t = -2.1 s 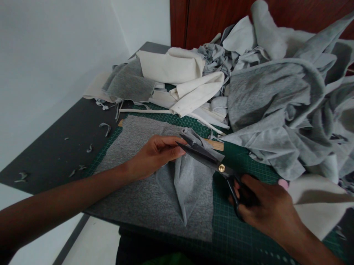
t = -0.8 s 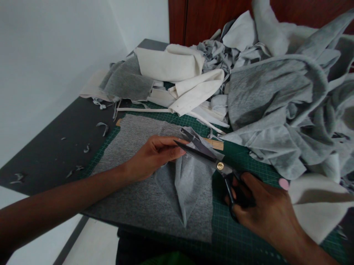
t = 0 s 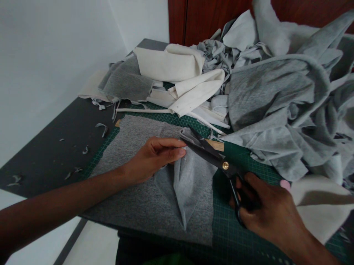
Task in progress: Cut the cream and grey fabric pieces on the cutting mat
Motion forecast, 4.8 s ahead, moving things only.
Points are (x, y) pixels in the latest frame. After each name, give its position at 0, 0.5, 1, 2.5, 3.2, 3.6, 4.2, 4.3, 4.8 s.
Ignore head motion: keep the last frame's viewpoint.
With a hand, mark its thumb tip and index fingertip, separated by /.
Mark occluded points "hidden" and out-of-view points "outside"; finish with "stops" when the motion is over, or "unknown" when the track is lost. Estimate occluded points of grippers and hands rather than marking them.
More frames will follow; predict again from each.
black-handled tailor's scissors: (226, 166) (227, 160) (219, 172) (222, 168) (220, 168) stops

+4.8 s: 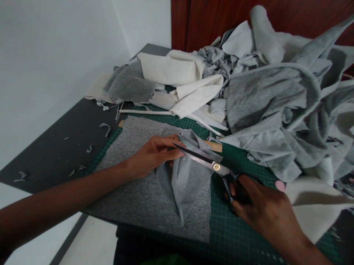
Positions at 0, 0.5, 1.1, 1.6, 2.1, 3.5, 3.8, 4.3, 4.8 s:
right hand: (237, 192)/(237, 192) (238, 193)/(237, 193) (237, 195)/(235, 192) (235, 193)/(235, 194) (235, 191)/(237, 195) (238, 197)/(236, 200) (237, 197)/(235, 198) stops

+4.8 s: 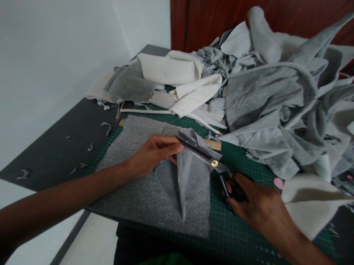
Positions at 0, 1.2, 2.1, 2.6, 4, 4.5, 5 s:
black-handled tailor's scissors: (215, 163) (215, 165) (212, 163) (219, 157) (214, 162) (214, 162) (222, 160)
left hand: (187, 149)/(185, 155) (183, 148)/(185, 148) (183, 146)/(184, 149) (184, 144)/(186, 145) (184, 147)/(185, 148) (184, 147)/(182, 155) (183, 145)/(185, 145)

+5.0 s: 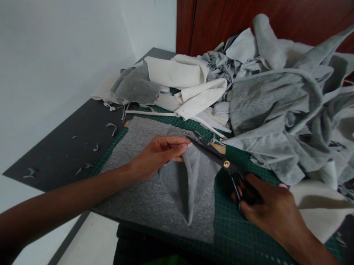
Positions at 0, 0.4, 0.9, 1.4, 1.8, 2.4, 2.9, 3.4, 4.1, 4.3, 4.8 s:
black-handled tailor's scissors: (227, 164) (220, 167) (220, 167) (220, 167) (228, 165) (221, 167) (220, 166) (221, 166) (223, 164) (235, 160) (220, 167)
left hand: (190, 148)/(192, 148) (190, 149)/(191, 149) (190, 150)/(190, 152) (191, 150)/(188, 158) (191, 148)/(190, 151) (190, 150)/(191, 148) (191, 150)/(190, 155) (190, 150)/(190, 155) (190, 150)/(192, 152) (190, 149)/(193, 147) (189, 150)/(190, 150)
right hand: (244, 191)/(245, 194) (241, 194)/(241, 197) (243, 198)/(240, 198) (244, 197)/(241, 197) (246, 194)/(247, 195) (242, 195)/(241, 195) (240, 193)/(239, 195) (241, 194)/(240, 195) (245, 190)/(243, 192) (249, 186)/(251, 189) (243, 193)/(241, 194)

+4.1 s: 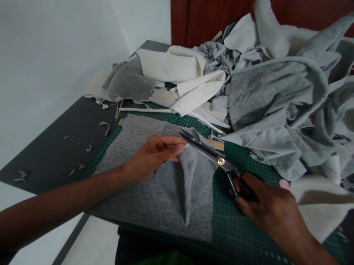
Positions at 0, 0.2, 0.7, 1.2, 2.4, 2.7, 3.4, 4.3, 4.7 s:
black-handled tailor's scissors: (221, 161) (234, 158) (219, 165) (218, 163) (290, 121) (265, 125) (289, 116) (270, 120) (230, 144)
small folded grey fabric piece: (187, 173) (187, 174) (187, 173) (186, 174) (197, 160) (201, 172) (197, 174) (198, 177) (198, 172)
left hand: (186, 148)/(188, 150) (185, 147)/(189, 145) (184, 148)/(186, 149) (186, 148)/(183, 156) (202, 129)/(199, 127) (211, 150)/(206, 149) (200, 154)/(203, 149) (209, 154)/(211, 154) (206, 141)/(203, 144)
right hand: (244, 189)/(242, 191) (248, 184)/(250, 188) (242, 192)/(240, 192) (240, 192)/(238, 193) (262, 147)/(256, 155) (280, 161)/(259, 162) (284, 149)/(273, 152) (256, 155)/(256, 154) (240, 167)/(242, 162)

